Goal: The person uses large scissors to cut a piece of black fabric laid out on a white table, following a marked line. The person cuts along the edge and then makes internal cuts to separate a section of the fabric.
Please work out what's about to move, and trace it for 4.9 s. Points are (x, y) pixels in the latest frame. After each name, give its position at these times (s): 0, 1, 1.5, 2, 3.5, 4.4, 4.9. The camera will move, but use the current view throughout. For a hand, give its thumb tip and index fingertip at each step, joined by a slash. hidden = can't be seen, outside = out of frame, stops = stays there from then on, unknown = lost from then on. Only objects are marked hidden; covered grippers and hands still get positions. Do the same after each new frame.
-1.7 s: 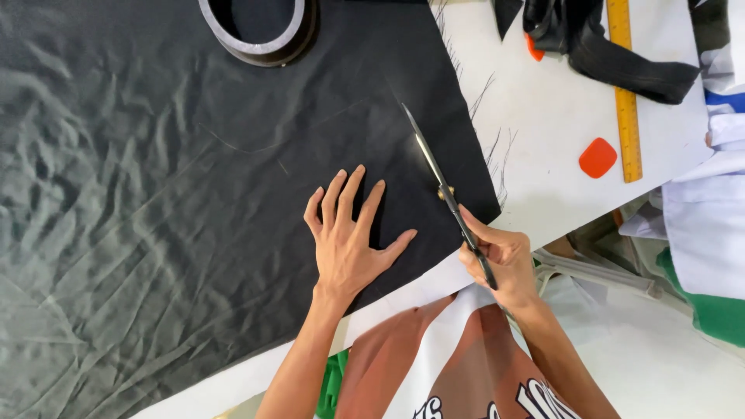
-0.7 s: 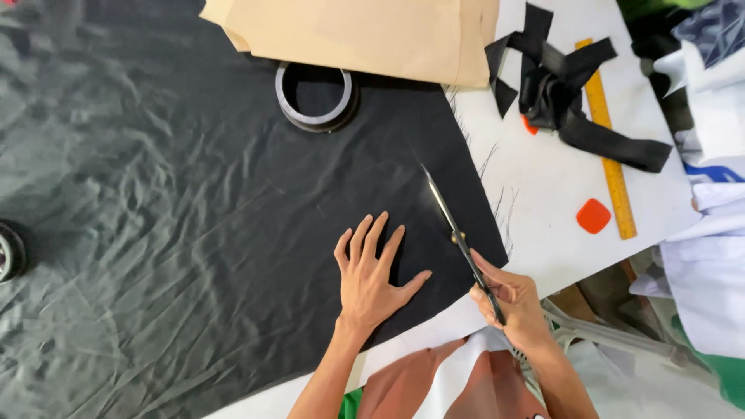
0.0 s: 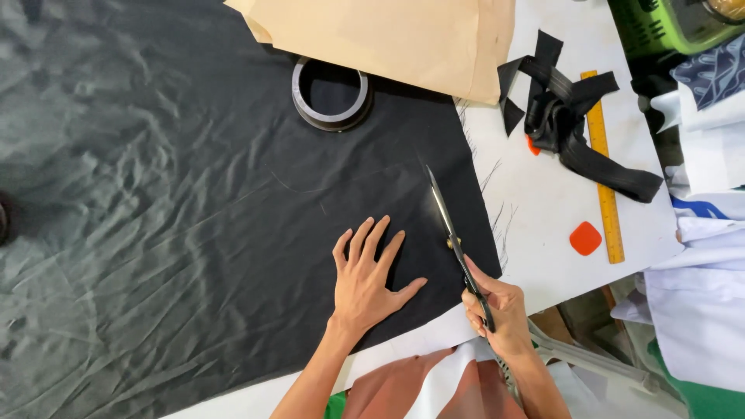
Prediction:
large tailor's scissors with black handles: (455, 243) (453, 232) (452, 232) (454, 232) (572, 182) (546, 122) (538, 123)
left hand: (424, 275)/(402, 235) (424, 277)/(402, 232) (424, 276)/(402, 233) (424, 277)/(403, 233) (492, 267)/(476, 247) (473, 244)/(459, 223) (472, 241)/(459, 219)
right hand: (467, 299)/(465, 255) (462, 286)/(465, 251) (458, 287)/(463, 251) (464, 285)/(467, 250) (614, 204)/(579, 179) (605, 123)/(563, 114) (600, 123)/(555, 112)

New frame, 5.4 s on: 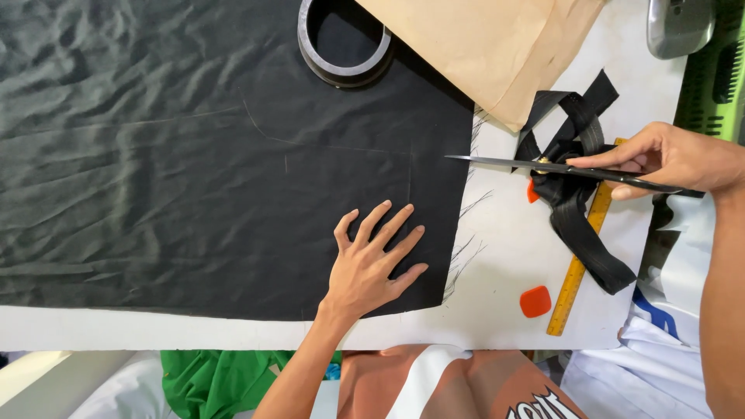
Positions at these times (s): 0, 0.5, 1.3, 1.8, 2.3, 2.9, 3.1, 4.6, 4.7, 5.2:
large tailor's scissors with black handles: (552, 168) (538, 167) (530, 168) (522, 165) (521, 165) (512, 167) (513, 167) (488, 162) (503, 162) (475, 242)
right hand: (615, 197)/(574, 164) (600, 199)/(560, 165) (587, 200)/(549, 166) (581, 196)/(541, 161) (579, 197)/(539, 162) (566, 201)/(529, 164) (569, 196)/(530, 163) (541, 196)/(506, 161) (559, 203)/(526, 163) (497, 300)/(493, 254)

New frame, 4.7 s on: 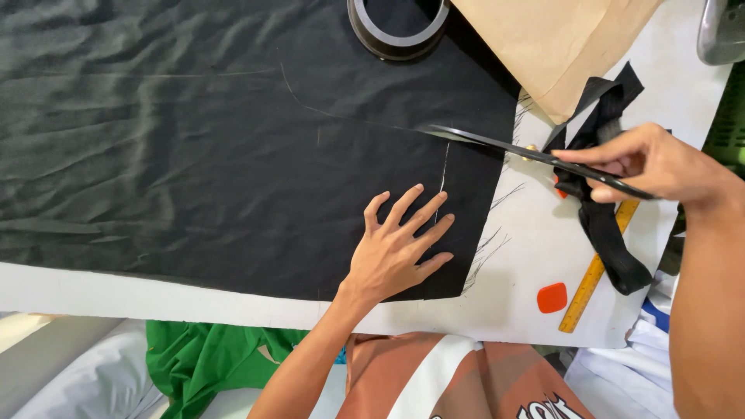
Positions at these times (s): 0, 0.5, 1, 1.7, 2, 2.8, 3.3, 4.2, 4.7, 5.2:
large tailor's scissors with black handles: (536, 155) (501, 233) (478, 239) (472, 231) (469, 231) (462, 232) (539, 267) (675, 313) (611, 271) (545, 210)
small rectangular piece of black fabric: (470, 219) (470, 219) (470, 219) (470, 219) (470, 219) (470, 219) (474, 208) (643, 174) (627, 130) (627, 130)
left hand: (450, 249)/(449, 219) (450, 251)/(447, 220) (451, 253)/(448, 216) (451, 252)/(449, 216) (452, 252)/(450, 216) (452, 254)/(450, 217) (462, 237)/(465, 237) (666, 222)/(663, 215) (463, 220)/(463, 206) (406, 228)/(402, 211)
right hand: (591, 201)/(559, 157) (520, 292)/(518, 246) (482, 297)/(490, 259) (472, 287)/(481, 252) (467, 287)/(476, 250) (463, 284)/(471, 249) (528, 329)/(545, 282) (654, 390)/(677, 331) (599, 337)/(620, 289) (580, 257)/(563, 211)

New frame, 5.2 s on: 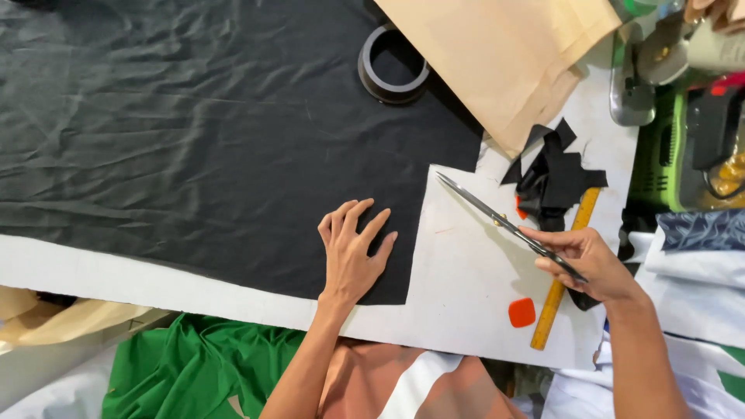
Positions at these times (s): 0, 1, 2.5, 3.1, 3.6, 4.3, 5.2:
large tailor's scissors with black handles: (506, 225) (484, 176) (461, 175) (448, 169) (445, 167) (432, 163) (417, 158)
right hand: (536, 262)/(522, 227) (529, 194)/(502, 180) (500, 198)/(477, 177) (487, 192)/(462, 172) (484, 191)/(459, 170) (471, 186)/(447, 163) (454, 183)/(431, 159)

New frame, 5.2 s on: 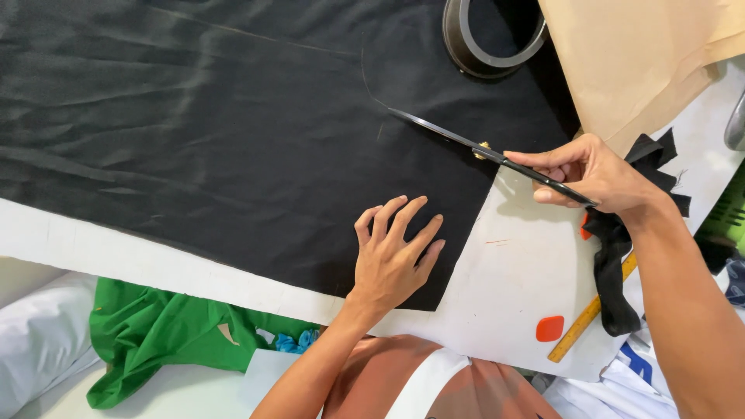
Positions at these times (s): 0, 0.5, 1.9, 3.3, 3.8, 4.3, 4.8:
large tailor's scissors with black handles: (490, 155) (484, 155) (464, 153) (433, 175) (420, 185) (408, 191) (399, 180)
left hand: (437, 234)/(438, 222) (437, 234)/(438, 223) (436, 233)/(437, 221) (347, 123)/(344, 109) stops
right hand: (532, 198)/(507, 158) (526, 201)/(504, 159) (498, 205)/(482, 161) (455, 234)/(455, 187) (429, 243)/(434, 197) (405, 248)/(418, 202) (391, 240)/(408, 193)

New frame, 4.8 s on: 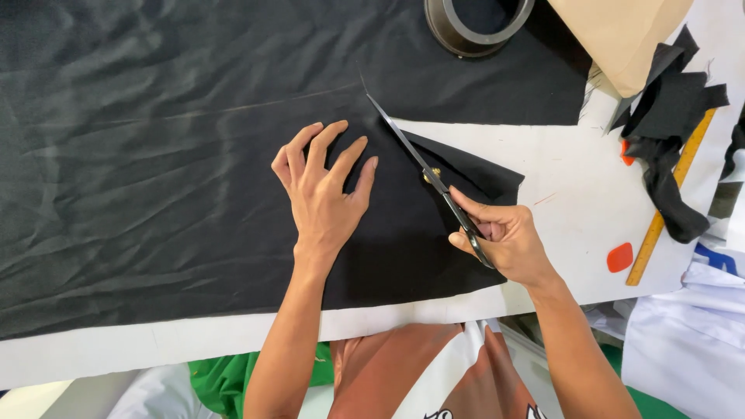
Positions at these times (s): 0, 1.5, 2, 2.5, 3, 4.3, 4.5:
large tailor's scissors with black handles: (436, 182) (416, 179) (414, 180) (414, 178) (412, 178) (491, 73) (496, 60)
right hand: (450, 239)/(449, 190) (423, 240)/(428, 195) (422, 242)/(426, 198) (422, 237)/(426, 193) (421, 239)/(425, 196) (560, 90)/(511, 67) (575, 74)/(516, 45)

